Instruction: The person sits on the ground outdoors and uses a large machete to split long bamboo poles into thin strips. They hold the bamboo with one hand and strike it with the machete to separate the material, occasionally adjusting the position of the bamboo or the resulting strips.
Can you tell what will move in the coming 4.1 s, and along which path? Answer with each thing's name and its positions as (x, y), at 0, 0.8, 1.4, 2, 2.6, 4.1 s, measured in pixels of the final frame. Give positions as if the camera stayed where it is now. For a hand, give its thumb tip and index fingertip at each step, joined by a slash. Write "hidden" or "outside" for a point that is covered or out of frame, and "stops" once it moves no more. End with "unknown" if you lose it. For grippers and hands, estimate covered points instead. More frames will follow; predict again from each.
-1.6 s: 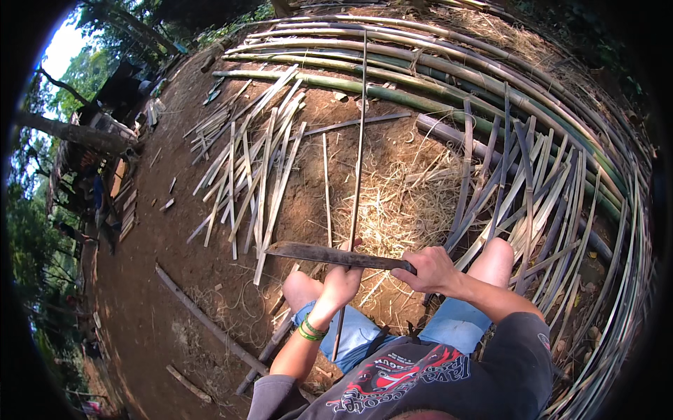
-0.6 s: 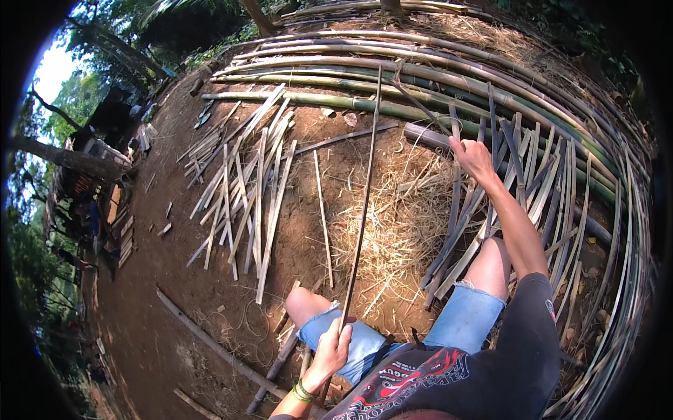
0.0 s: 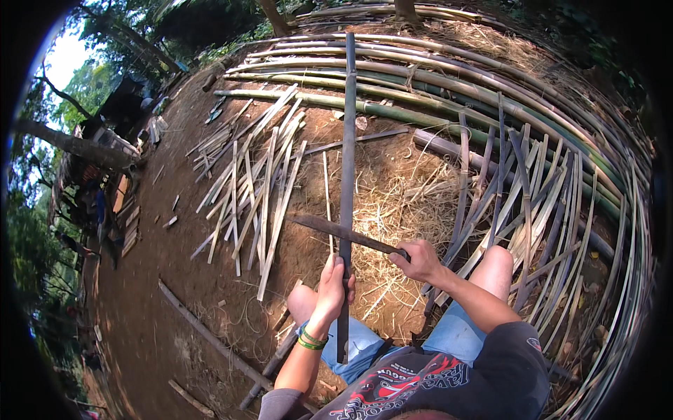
machete: (355, 237) (350, 266) (411, 124) (427, 110) (351, 262) (413, 138)
long flat bamboo strip: (347, 194) (360, 191) (371, 203) (394, 207) (369, 192) (382, 207)
left hand: (339, 258)/(349, 269) (348, 280)/(349, 293) (338, 314)/(344, 331) (338, 337)/(338, 351) (358, 314)/(349, 319) (360, 335)/(369, 333)
right hand: (391, 255)/(404, 256) (396, 255)/(418, 240) (436, 168)/(448, 179) (454, 152)/(458, 175) (397, 261)/(416, 254) (440, 178)/(457, 191)

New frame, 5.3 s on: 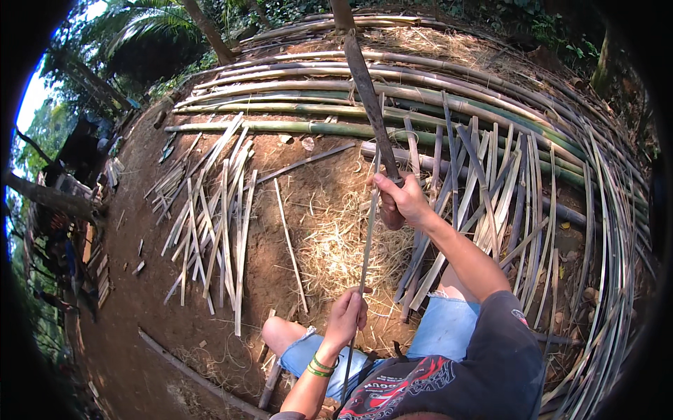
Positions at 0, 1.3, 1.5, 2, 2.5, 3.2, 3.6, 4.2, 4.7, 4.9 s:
machete: (372, 110) (403, 109) (359, 183) (358, 159) (409, 139) (400, 238) (388, 238) (387, 240) stops
long flat bamboo strip: (369, 236) (323, 248) (310, 246) (338, 254) (287, 266) (243, 246) (231, 223) stops
left hand: (358, 296)/(365, 294) (331, 328)/(335, 328) (318, 307)/(341, 304) (334, 318)/(349, 329) (289, 323)/(305, 331) (255, 277)/(252, 279) (227, 211)/(216, 210) (308, 269)/(296, 270) (301, 255)/(305, 253) (301, 252)/(305, 250)
right hand: (378, 179)/(376, 189) (431, 153)/(438, 172) (400, 213)/(410, 215) (394, 189)/(413, 195) (426, 164)/(434, 185) (420, 255)/(426, 245) (404, 251)/(415, 248) (399, 252)/(411, 252) stops

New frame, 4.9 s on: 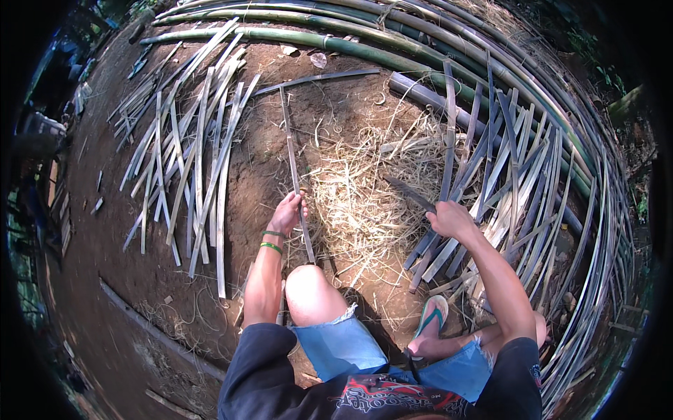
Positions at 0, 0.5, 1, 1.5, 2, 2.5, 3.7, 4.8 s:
machete: (415, 196) (423, 206) (475, 262) (474, 318) (502, 300) (520, 259) (565, 241) (559, 299)
short narrow bamboo strip: (294, 173) (318, 143) (401, 161) (427, 144) (438, 164) stops
left hand: (300, 194)/(306, 191) (316, 174)/(321, 173) (387, 199)/(387, 198) (412, 190)/(407, 184) (441, 235)/(431, 203) (437, 244)/(423, 209) (427, 242)/(413, 205) (424, 241)/(413, 204)
right hand: (432, 215)/(443, 219) (431, 225)/(438, 229) (482, 301)/(488, 297) (456, 338)/(463, 339) (484, 314)/(489, 317) (509, 260)/(513, 266) (549, 253)/(550, 258) (553, 304)/(550, 311)

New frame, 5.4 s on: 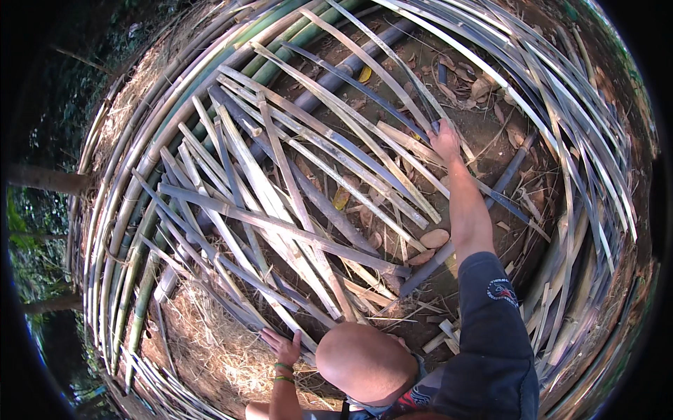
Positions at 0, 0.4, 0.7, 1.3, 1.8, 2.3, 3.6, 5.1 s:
machete: (426, 107) (413, 94) (417, 74) (530, 345) (491, 312) (445, 150) (430, 140) (386, 135)
pale bamboo strip: (373, 65) (390, 65) (406, 74) (505, 279) (519, 290) (519, 290) (519, 290) hidden
tan tapered bamboo strip: (436, 161) (436, 161) (436, 161) (436, 161) (436, 161) (451, 169) (473, 117) (473, 117)
thin dark bamboo strip: (373, 97) (373, 97) (373, 97) (373, 97) (373, 97) (373, 97) (379, 120) (231, 188)
left hand: (301, 331)/(263, 329) (299, 329)/(261, 326) (296, 326)/(260, 324) (295, 311)/(260, 310) (303, 312)/(266, 311) (305, 325)/(266, 323) (303, 328)/(263, 324) unknown
right hand: (429, 131)/(439, 123) (436, 131)/(440, 117) (456, 130)/(462, 114) (522, 396)/(531, 388) (492, 324)/(501, 320) (455, 180)/(461, 166) (441, 165)/(447, 158) (387, 158)/(396, 149)

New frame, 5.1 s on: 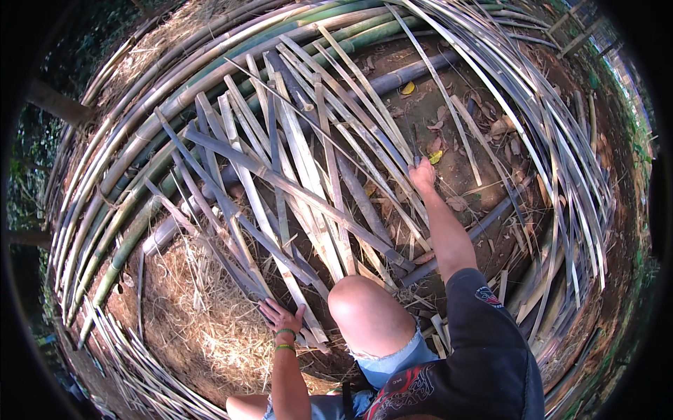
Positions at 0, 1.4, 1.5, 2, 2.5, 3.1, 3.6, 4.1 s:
machete: (415, 145) (396, 154) (395, 149) (384, 99) (376, 148) (357, 184) (382, 156) (425, 145)
wide dark bamboo slat: (352, 184) (352, 184) (352, 184) (352, 184) (352, 184) (353, 187) (374, 163) (412, 150)
right hand: (411, 165)/(420, 160) (400, 176)/(408, 166) (400, 172)/(406, 163) (392, 149)/(400, 144) (379, 176)/(391, 168) (365, 204)/(374, 196) (389, 182)/(396, 177) (441, 177)/(449, 167)

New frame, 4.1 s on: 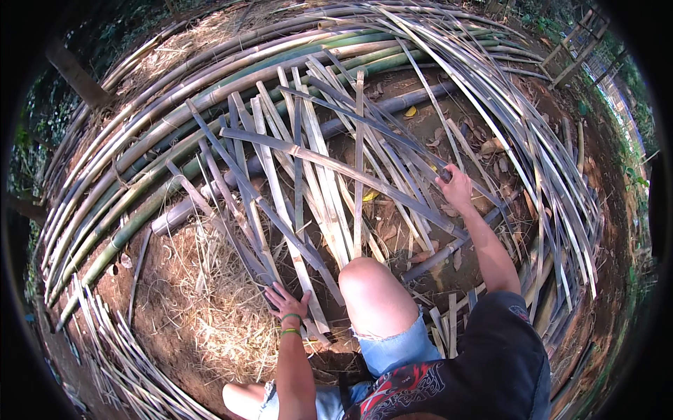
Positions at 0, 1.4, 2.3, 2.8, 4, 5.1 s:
machete: (426, 152) outside hidden (37, 260) (248, 326) (230, 348)
wide dark bamboo slat: (415, 155) outside hidden (56, 336) hidden outside
tan flat bamboo strip: (359, 163) (423, 74) (85, 193) hidden hidden hidden
left hand: (311, 293)/(272, 284) (411, 99)/(391, 77) unknown
right hand: (439, 179)/(445, 171) (498, 65)/(503, 63) (114, 93)/(150, 49) (112, 320)/(116, 310) (255, 338)/(268, 339) (252, 352)/(267, 354)

